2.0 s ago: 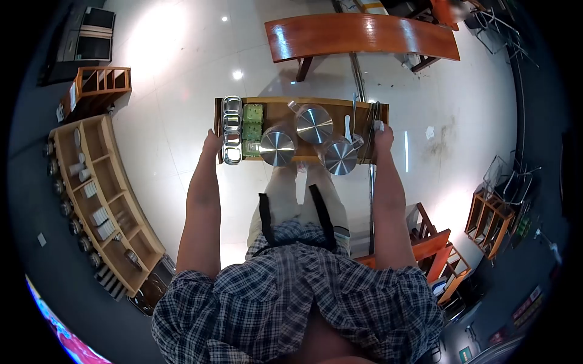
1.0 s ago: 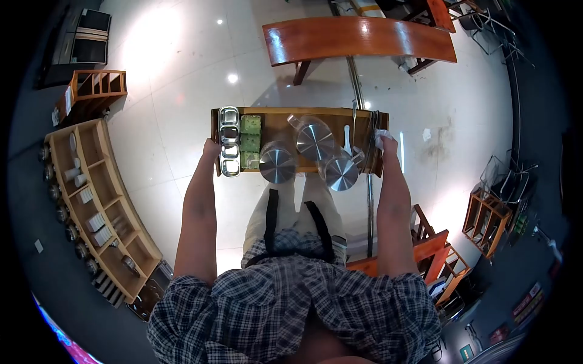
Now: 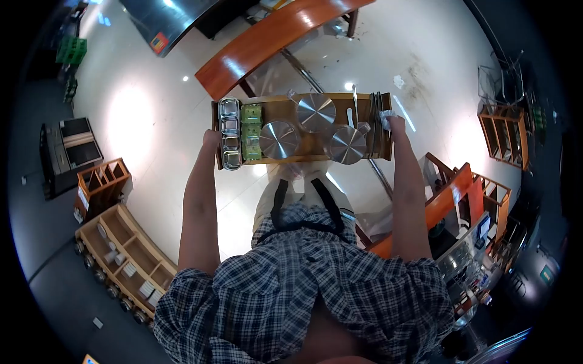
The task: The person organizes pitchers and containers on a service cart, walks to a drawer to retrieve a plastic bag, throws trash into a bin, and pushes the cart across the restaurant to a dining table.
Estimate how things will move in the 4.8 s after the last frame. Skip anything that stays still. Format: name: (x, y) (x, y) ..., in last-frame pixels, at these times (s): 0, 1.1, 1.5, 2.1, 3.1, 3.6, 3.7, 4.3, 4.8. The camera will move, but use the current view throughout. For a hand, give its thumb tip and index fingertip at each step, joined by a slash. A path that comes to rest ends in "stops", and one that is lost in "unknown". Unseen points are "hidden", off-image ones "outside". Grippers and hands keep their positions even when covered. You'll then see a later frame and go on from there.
wooden service cart: (302, 128) (345, 101) (363, 84) (365, 82) (370, 65) (365, 70) (364, 73) (365, 73) (387, 53)
clear pitcher with steel lid: (347, 145) (393, 141) (414, 121) (416, 121) (417, 103) (409, 107) (406, 111) (406, 109) (437, 78)
clear pitcher with steel lid: (316, 112) (383, 93) (405, 70) (407, 70) (408, 57) (401, 64) (401, 68) (401, 68) (431, 42)
crumpled white tissue: (385, 118) (429, 141) (444, 131) (446, 133) (446, 114) (439, 119) (436, 124) (438, 126) (468, 102)
left hand: (218, 134)/(216, 137) (263, 61)/(257, 63) (287, 25)/(278, 30) (293, 20)/(284, 24) outside/(287, 2) (300, 5)/(292, 10) (302, 6)/(293, 10) (310, 4)/(300, 5) (330, 3)/outside
right hand: (386, 117)/(386, 117) (430, 139)/(429, 138) (446, 128)/(445, 128) (448, 131)/(447, 131) (449, 112)/(447, 112) (441, 116)/(440, 117) (438, 122)/(436, 124) (438, 124)/(437, 123) (469, 98)/(469, 98)

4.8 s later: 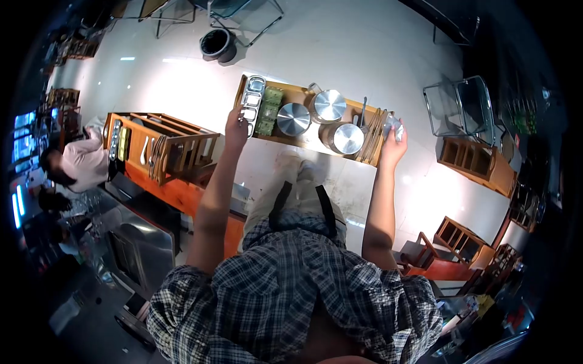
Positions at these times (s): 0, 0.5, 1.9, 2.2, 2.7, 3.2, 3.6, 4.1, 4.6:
wooden service cart: (313, 116) (352, 125) stops
translucent blue folding chair: (239, 13) (239, 13) (239, 13) (239, 13) outside outside outside outside outside
clear pitcher with steel lid: (347, 138) (400, 154) stops
clear pitcher with steel lid: (329, 106) (393, 119) stops
crumpled white tissue: (394, 128) (411, 157) (295, 75) (288, 42) outside hidden hidden hidden hidden
left hand: (242, 120)/(243, 106) (271, 101)/(280, 91) (293, 27)/(305, 29) outside outside outside outside outside outside
right hand: (393, 126)/(395, 122) (408, 155)/(416, 149) (298, 71)/(298, 73) (284, 45)/(293, 36) outside outside outside outside outside

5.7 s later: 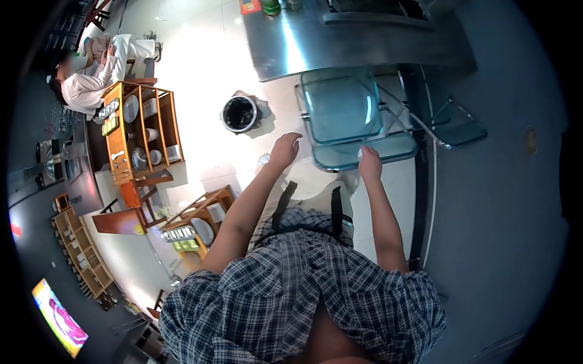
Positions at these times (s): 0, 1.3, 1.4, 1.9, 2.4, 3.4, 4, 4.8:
wooden service cart: (199, 232) (199, 232) (199, 232) (199, 232) (199, 232) (221, 246) (223, 243) (220, 222)
translucent blue folding chair: (351, 118) (344, 107) stops
clear pitcher with steel lid: (195, 302) (195, 302) (195, 302) (195, 302) (195, 302) (217, 292) (216, 291) hidden
clear pitcher with steel lid: (197, 298) (197, 298) (197, 298) (197, 298) (197, 298) (222, 278) (223, 277) (214, 256)
crumpled white tissue: (361, 153) (244, 130) (247, 129) (259, 132) (243, 166) hidden hidden hidden
left hand: (297, 143)/(300, 136) (205, 99)/(215, 88) (210, 96)/(218, 84) (220, 88)/(229, 75) (242, 110)/(251, 115) (192, 198)/(194, 202) (197, 199)/(198, 199) (204, 165)/(203, 167)
right hand: (361, 158)/(360, 148) (242, 127)/(246, 125) (246, 126)/(250, 124) (256, 130)/(261, 126) (239, 164)/(249, 164) (176, 209)/(178, 210) (183, 204)/(184, 204) (186, 170)/(187, 171)

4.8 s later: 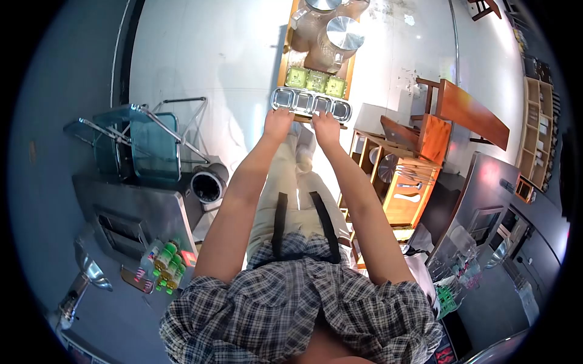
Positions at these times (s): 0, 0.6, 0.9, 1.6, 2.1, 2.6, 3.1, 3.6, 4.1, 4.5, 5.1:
wooden service cart: (319, 47) (286, 148) (264, 198) (236, 271) (245, 295) (279, 278) (292, 289) (310, 245) (312, 235) (290, 231) (249, 220)
clear pitcher with steel lid: hidden hidden hidden (248, 252) (259, 265) (295, 225) (303, 227) (310, 215) (308, 212) (278, 207) (238, 195)
clear pitcher with steel lid: (321, 5) (280, 96) (261, 149) (229, 242) (244, 258) (281, 232) (287, 240) (294, 240) (293, 241) (281, 239) (269, 228)
crumpled white tissue: hidden hidden hidden hidden hidden hidden hidden (345, 243) (353, 235) (359, 229) (378, 170)
left hand: (286, 120)/(289, 118) (265, 172)/(265, 171) (252, 199)/(253, 198) (239, 245)/(240, 243) (262, 260)/(262, 258) (283, 269)/(287, 266) (250, 221)/(252, 217) (260, 148)/(258, 129) (262, 136)/(255, 131) (223, 145)/(217, 146) (192, 179)/(191, 183)
right hand: (319, 124)/(318, 122) (293, 175)/(293, 172) (279, 203)/(278, 199) (260, 247)/(261, 244) (279, 261)/(280, 258) (323, 251)/(326, 249) (335, 256)/(336, 250) (341, 242)/(349, 243) (339, 242)/(344, 245) (356, 227)/(362, 229) (370, 171)/(379, 167)

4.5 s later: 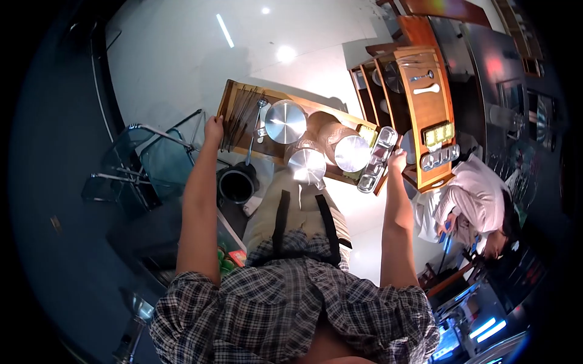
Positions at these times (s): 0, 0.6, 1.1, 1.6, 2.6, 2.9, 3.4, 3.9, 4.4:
wooden service cart: (303, 133) (283, 125) (287, 124) (293, 149) (298, 208) (296, 215) (288, 217) stops
clear pitcher with steel lid: (285, 122) (256, 121) (264, 131) (273, 165) (288, 234) (290, 242) stops
clear pitcher with steel lid: (306, 165) (302, 147) (319, 137) (324, 152) (317, 211) (314, 220) (306, 221) stops
crumpled white tissue: (397, 153) (382, 76) (364, 35) (332, 29) (265, 108) (255, 129) (239, 141) (235, 138) (239, 146)
left hand: (222, 115)/(218, 120) (203, 159)/(204, 165) (227, 189)/(231, 193) (260, 226)/(266, 227) (303, 268)/(309, 265) (306, 269)/(312, 266) (305, 267)/(310, 263) (306, 262)/(311, 259) (307, 261)/(311, 258)
right hand: (393, 151)/(400, 152) (374, 80)/(382, 73) (359, 43)/(363, 35) (330, 36)/(329, 28) (269, 115)/(262, 109) (260, 136)/(253, 131) (245, 147)/(240, 141) (240, 144)/(234, 140) (243, 153)/(237, 147)

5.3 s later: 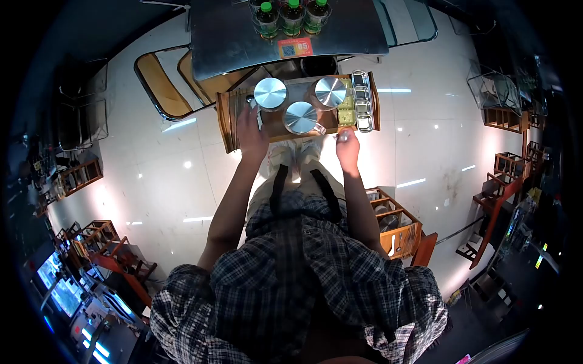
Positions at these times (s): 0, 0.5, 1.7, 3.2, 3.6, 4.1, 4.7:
clear pitcher with steel lid: (270, 94) (272, 92) (271, 93) (256, 108) (261, 105) stops
crumpled white tissue: (343, 136) hidden hidden (348, 129) (326, 124) stops
left hand: (264, 127)/(255, 108) (280, 106)/(267, 77) (265, 110)/(257, 97) (257, 126)/(250, 114) (264, 124)/(253, 110) stops
right hand: (342, 137)/(340, 131) (320, 134)/(322, 124) (319, 132)/(324, 122) (340, 126)/(342, 125) (329, 121)/(332, 115) (321, 121)/(332, 111) (341, 129)/(346, 119)

